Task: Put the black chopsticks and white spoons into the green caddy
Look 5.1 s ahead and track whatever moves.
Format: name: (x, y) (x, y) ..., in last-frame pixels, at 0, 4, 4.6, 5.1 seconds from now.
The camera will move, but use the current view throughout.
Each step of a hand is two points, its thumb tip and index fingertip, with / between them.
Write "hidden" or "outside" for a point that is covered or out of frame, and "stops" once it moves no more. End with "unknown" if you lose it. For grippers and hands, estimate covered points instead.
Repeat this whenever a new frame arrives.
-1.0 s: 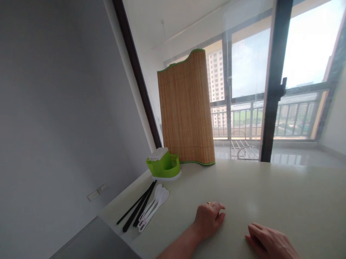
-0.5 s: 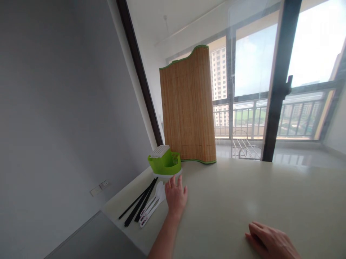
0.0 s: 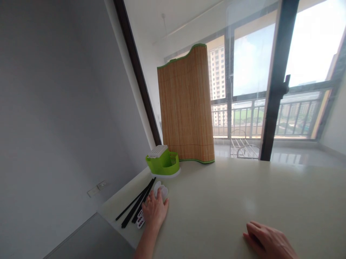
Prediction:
small white spoon: (151, 199) (270, 228) stops
white spoon: (154, 201) (283, 241) stops
white spoon: (159, 200) (295, 258) stops
left hand: (165, 198)/(160, 189) outside/(238, 253) (174, 170)/(171, 162) (182, 172)/(182, 170)
right hand: (246, 232)/(254, 242) (244, 251)/(241, 253) (246, 251)/(243, 253) (234, 243)/(238, 247)

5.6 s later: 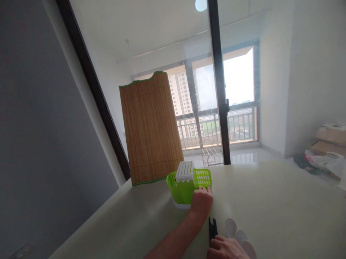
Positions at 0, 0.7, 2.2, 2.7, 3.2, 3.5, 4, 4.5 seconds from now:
green caddy: (188, 186) (215, 188) (216, 192) stops
pair of black chopsticks: hidden hidden (191, 234) (181, 205) (196, 214) (192, 204) (184, 168) (202, 172)
left hand: (206, 193)/(208, 191) (233, 209)/(234, 208) (185, 234)/(192, 235) (181, 203)/(182, 201) (197, 210)/(198, 212) (191, 202)/(192, 201) (185, 169)/(184, 165) (203, 167)/(204, 168)
right hand: outside (210, 251)/(208, 253) outside outside outside stops

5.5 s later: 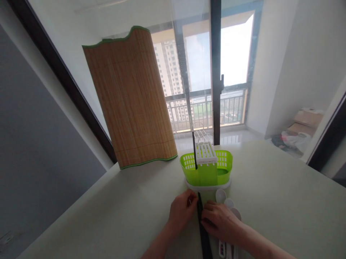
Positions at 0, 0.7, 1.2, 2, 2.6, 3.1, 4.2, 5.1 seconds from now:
pair of black chopsticks: hidden (202, 234) (189, 233) (184, 227) (186, 195) (179, 190) (185, 148) (192, 152)
left hand: (195, 199)/(196, 201) (197, 208)/(196, 208) (188, 207)/(187, 206) (187, 208)/(190, 208) (187, 188)/(188, 184) (175, 179)/(175, 175) (183, 137)/(182, 137) (184, 157)/(183, 154)

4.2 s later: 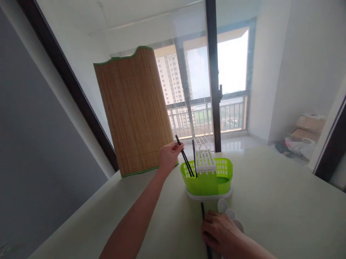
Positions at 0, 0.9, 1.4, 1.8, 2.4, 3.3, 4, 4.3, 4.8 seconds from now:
pair of black chopsticks: (185, 157) (192, 160) stops
pair of black chopsticks: (207, 239) (207, 239) (202, 248) (164, 229) (189, 213) (200, 207) (186, 157) (190, 158) (190, 163)
left hand: (183, 145)/(182, 145) (184, 165)/(183, 162) (200, 221)/(195, 218) (183, 214)/(188, 215) (190, 205)/(193, 200) (201, 215)/(204, 213) (188, 157)/(188, 157) (191, 160)/(191, 161) (189, 159)/(189, 155)
right hand: (205, 235)/(207, 237) (205, 235)/(207, 238) (205, 240)/(206, 243) (205, 240)/(207, 244) (203, 241)/(196, 220) (205, 236)/(205, 235) stops

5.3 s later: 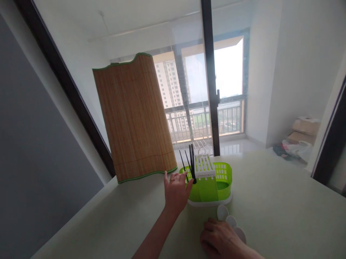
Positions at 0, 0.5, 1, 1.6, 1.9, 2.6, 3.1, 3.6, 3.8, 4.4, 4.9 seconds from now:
small white spoon: (223, 215) (223, 215) (223, 215) (221, 229) (215, 224) (170, 171) (186, 167) stops
white spoon: (231, 223) (231, 223) (231, 223) (231, 223) (231, 223) (231, 223) (231, 223) (231, 223) (231, 223) (219, 233) (208, 229)
left hand: (191, 180)/(189, 175) (194, 174)/(194, 175) (190, 183)/(192, 180) (212, 227)/(213, 221) (215, 228)/(215, 220) (170, 171)/(170, 170) (185, 165)/(184, 170) (187, 192)/(187, 189) (202, 216)/(204, 216) (208, 221)/(210, 221) (210, 220)/(212, 224)
right hand: (206, 246)/(206, 246) (205, 246)/(206, 246) (208, 227)/(209, 231) (221, 204)/(226, 211) (218, 204)/(217, 204) (213, 228)/(205, 222) (212, 228)/(206, 226) (218, 206)/(216, 209) (223, 204)/(222, 207) (219, 208)/(223, 214) (213, 215)/(209, 207)

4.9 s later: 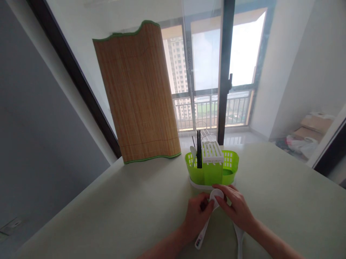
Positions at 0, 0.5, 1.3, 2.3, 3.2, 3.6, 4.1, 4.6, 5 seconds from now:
white spoon: (212, 208) (178, 158) (192, 154) stops
white spoon: (240, 232) (240, 232) (240, 232) (234, 224) (209, 206) (173, 154) (187, 150) (190, 155) (190, 155)
left hand: (214, 200)/(215, 204) (177, 160)/(176, 157) (187, 152)/(184, 149) (213, 205)/(215, 208) (212, 204)/(215, 204) (178, 154)/(179, 153) (190, 150)/(187, 159) (187, 150)/(183, 149) (200, 189)/(196, 198)
right hand: (217, 197)/(214, 189) (216, 199)/(212, 194) (217, 197)/(212, 198) (232, 204)/(238, 209) (220, 210)/(214, 198) (216, 209)/(209, 201) (215, 207)/(207, 201) (214, 208)/(207, 204) (212, 212)/(208, 214)

